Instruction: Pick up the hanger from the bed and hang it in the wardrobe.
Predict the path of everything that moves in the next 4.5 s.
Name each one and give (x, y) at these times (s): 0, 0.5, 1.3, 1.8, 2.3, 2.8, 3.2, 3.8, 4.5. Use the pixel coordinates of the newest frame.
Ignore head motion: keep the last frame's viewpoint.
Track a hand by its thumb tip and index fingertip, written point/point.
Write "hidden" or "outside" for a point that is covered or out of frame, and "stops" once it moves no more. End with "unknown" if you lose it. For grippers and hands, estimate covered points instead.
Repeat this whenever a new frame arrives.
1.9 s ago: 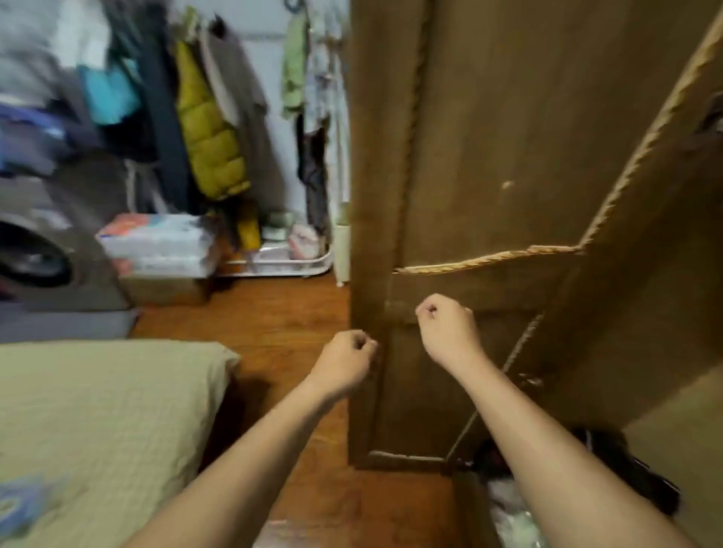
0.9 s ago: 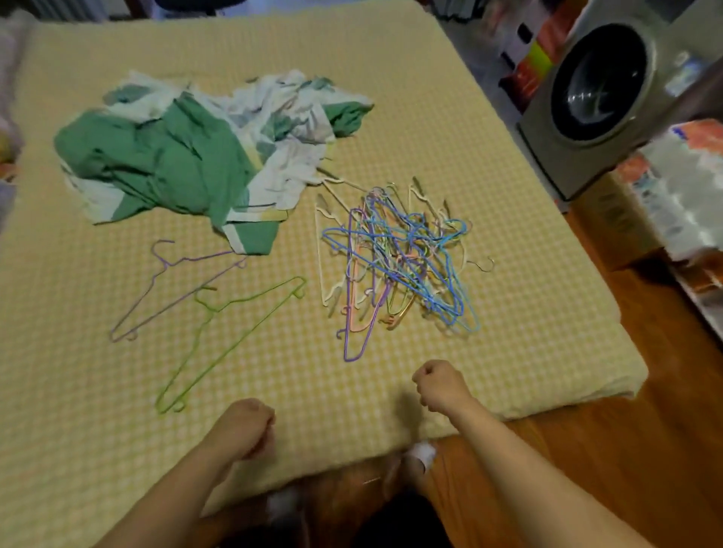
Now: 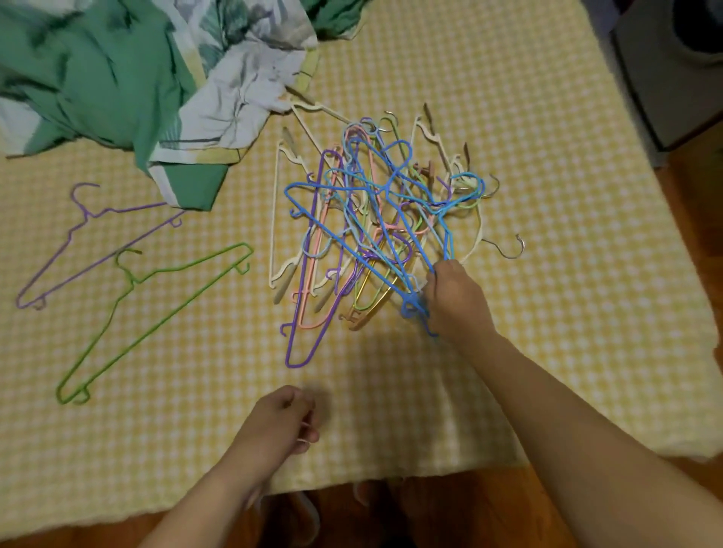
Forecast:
blue hanger: (367, 226) (225, 294) (238, 302) (208, 282) (62, 256) outside (25, 300) (233, 191) hidden
blue hanger: (418, 215) (418, 215) (412, 217) (427, 242) (408, 184) (519, 169) (508, 191) (633, 264) hidden
left hand: (309, 400)/(318, 409) (284, 361)/(279, 356) (265, 390)/(260, 382) (242, 385)/(235, 381) (104, 426)/(126, 405) (34, 449)/(63, 427) (69, 479)/(96, 453) (164, 507)/(271, 384) unknown
right hand: (435, 279)/(437, 281) (339, 364)/(329, 357) (445, 288)/(445, 307) (496, 313)/(486, 304) (541, 341)/(493, 320) (574, 329)/(520, 301) (568, 340)/(529, 312) outside unknown

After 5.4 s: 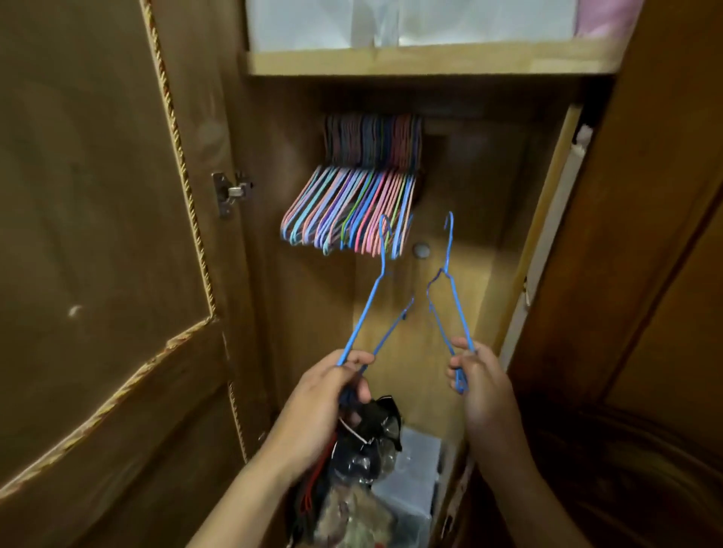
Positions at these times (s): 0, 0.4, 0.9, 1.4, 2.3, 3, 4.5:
blue hanger: (375, 307) (365, 183) (401, 149) (395, 159) (362, 162) (362, 162) hidden
blue hanger: (448, 305) (478, 225) (478, 220) (474, 223) (424, 192) (404, 186) hidden
left hand: (354, 361)/(376, 361) (389, 259)/(409, 265) (444, 198)/(453, 205) (420, 198)/(426, 199) (361, 220)/(366, 212) (334, 238)/(337, 232) unknown
right hand: (460, 357)/(447, 341) (483, 266)/(467, 256) (478, 251)/(464, 245) (477, 254)/(463, 247) (424, 212)/(421, 211) (392, 214)/(399, 197) unknown

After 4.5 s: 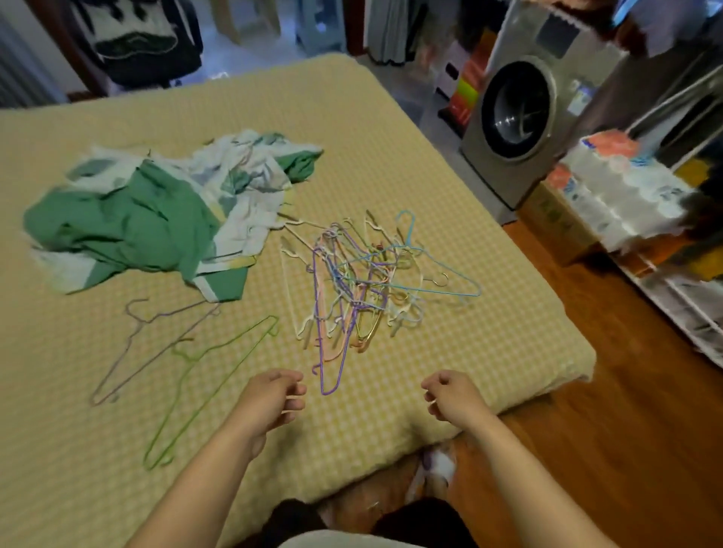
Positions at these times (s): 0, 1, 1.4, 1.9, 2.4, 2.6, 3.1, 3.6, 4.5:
turquoise hanger: (416, 271) (439, 241) (447, 222) (433, 229) (480, 209) (436, 262) (310, 339) (315, 318) (367, 283)
pale blue hanger: (378, 296) (378, 296) (378, 296) (378, 296) (378, 296) (378, 296) (414, 331) (421, 325) (475, 333)
dark purple hanger: (337, 322) (367, 293) (372, 297) (358, 330) stops
left hand: (294, 380)/(305, 379) (406, 336)/(409, 338) (418, 320)/(421, 322) (389, 364)/(393, 363) (435, 317)/(440, 329) (437, 291)/(448, 307) (335, 405)/(299, 413) (339, 377)/(308, 384) (345, 337)/(341, 321)
right hand: (430, 384)/(424, 393) (469, 266)/(460, 278) (461, 235)/(469, 246) (456, 217)/(462, 225) (508, 246)/(492, 246) (461, 329)/(438, 312) (409, 391)/(431, 379) (421, 392)/(438, 379) (459, 389)/(460, 394)

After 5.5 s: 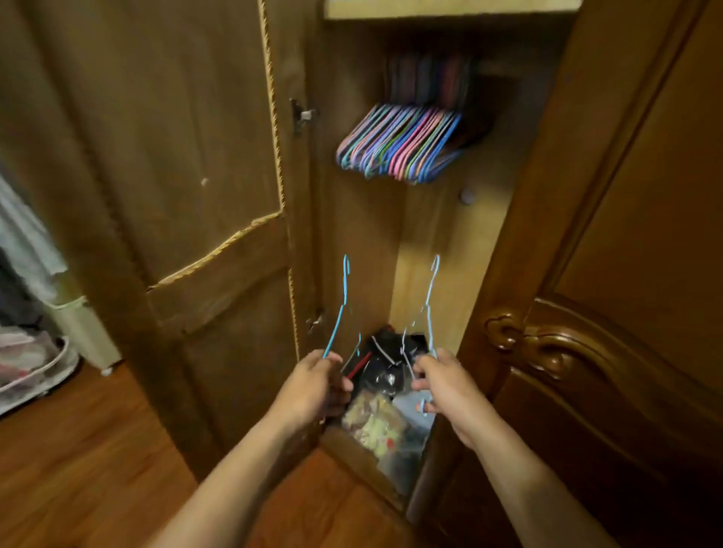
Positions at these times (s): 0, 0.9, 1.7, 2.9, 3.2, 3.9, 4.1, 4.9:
turquoise hanger: (342, 322) (447, 120) (457, 132) (446, 140) hidden hidden hidden hidden
pale blue hanger: (423, 328) (476, 127) (471, 131) (449, 138) hidden hidden hidden hidden
left hand: (332, 367)/(343, 363) (429, 150)/(435, 157) (449, 154)/(450, 135) (373, 153)/(374, 144) (327, 192)/(335, 188) outside unknown
right hand: (419, 359)/(416, 364) (469, 157)/(461, 167) (472, 167)/(466, 172) (444, 140)/(460, 143) (378, 165)/(376, 157) outside unknown

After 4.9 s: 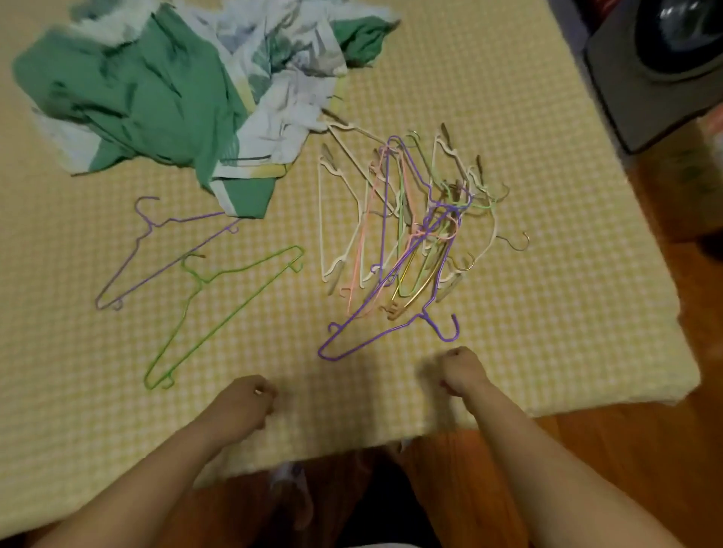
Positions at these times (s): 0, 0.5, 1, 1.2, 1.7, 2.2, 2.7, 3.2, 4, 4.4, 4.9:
dark purple hanger: (398, 288) (430, 292) (450, 259) (393, 251) (255, 276) (260, 269) (334, 238) outside hidden hidden hidden
pink hanger: (378, 232) (378, 232) (378, 232) (378, 232) (385, 230) (406, 229) (538, 272) outside hidden hidden hidden
left hand: (270, 392)/(277, 400) (378, 356)/(362, 337) (380, 326)/(357, 279) (337, 326)/(322, 301) (265, 370)/(236, 361) (270, 355)/(251, 350) (297, 350)/(307, 304) outside unknown
right hand: (441, 367)/(440, 367) (479, 329)/(467, 332) (505, 300)/(491, 306) (459, 269)/(439, 278) (365, 289)/(366, 302) (407, 272)/(395, 276) (508, 362)/(518, 331) outside unknown

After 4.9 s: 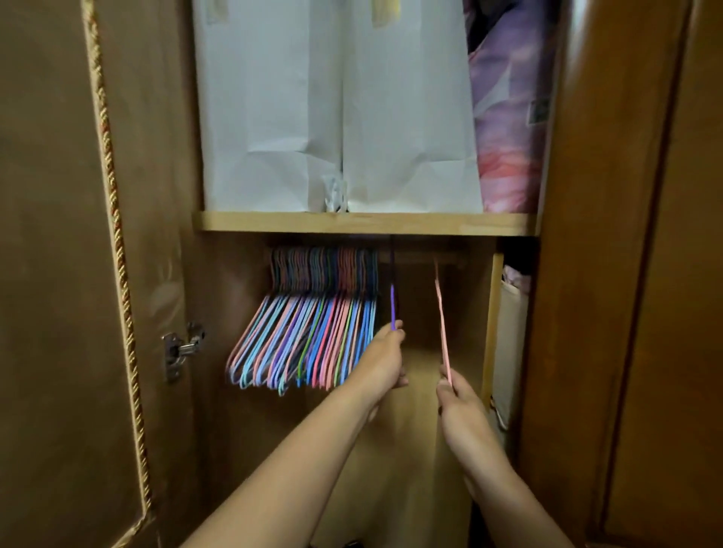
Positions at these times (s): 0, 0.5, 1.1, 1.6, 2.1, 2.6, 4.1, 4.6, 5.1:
dark purple hanger: (393, 311) (382, 304) (368, 328) (368, 328) hidden hidden hidden hidden hidden
pink hanger: (443, 328) (433, 318) (390, 313) (380, 316) (383, 395) hidden hidden hidden hidden
left hand: (396, 328)/(402, 319) (388, 313)/(392, 312) (339, 346)/(336, 331) (298, 371)/(296, 360) outside unknown
right hand: (444, 373)/(441, 361) (437, 360)/(437, 345) (391, 334)/(387, 337) (374, 339)/(388, 329) outside unknown

